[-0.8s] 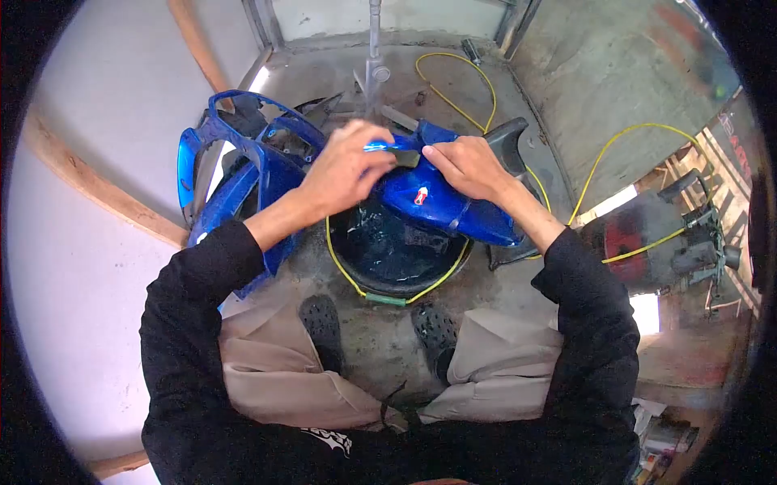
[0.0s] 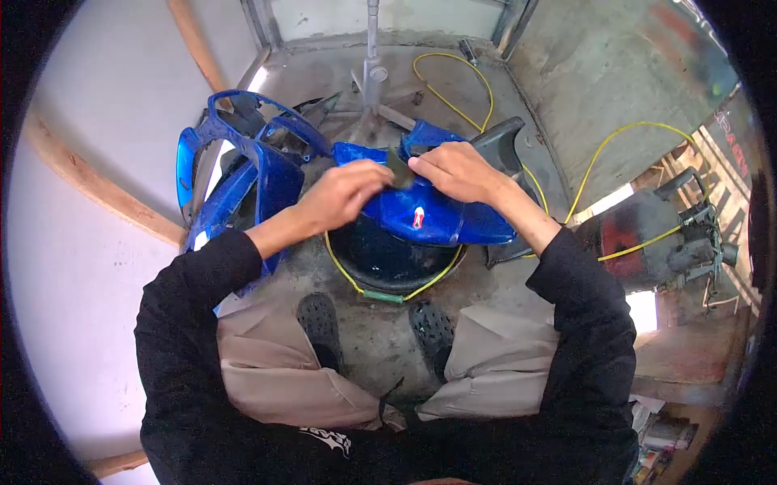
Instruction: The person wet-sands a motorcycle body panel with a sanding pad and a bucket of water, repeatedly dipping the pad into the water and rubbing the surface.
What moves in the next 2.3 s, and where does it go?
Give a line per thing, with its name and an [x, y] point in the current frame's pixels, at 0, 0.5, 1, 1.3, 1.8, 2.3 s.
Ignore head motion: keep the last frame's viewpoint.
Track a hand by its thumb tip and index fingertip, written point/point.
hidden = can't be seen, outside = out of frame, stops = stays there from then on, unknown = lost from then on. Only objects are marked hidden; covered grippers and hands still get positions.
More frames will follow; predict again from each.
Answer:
grey sanding pad: [397, 171] [411, 196] [419, 210] [416, 203] [422, 210] [421, 210]
left hand: [383, 189]/[391, 182] [382, 215]/[393, 208] [392, 224]/[403, 216] [385, 219]/[398, 211] [396, 233]/[408, 222] [393, 230]/[408, 221]

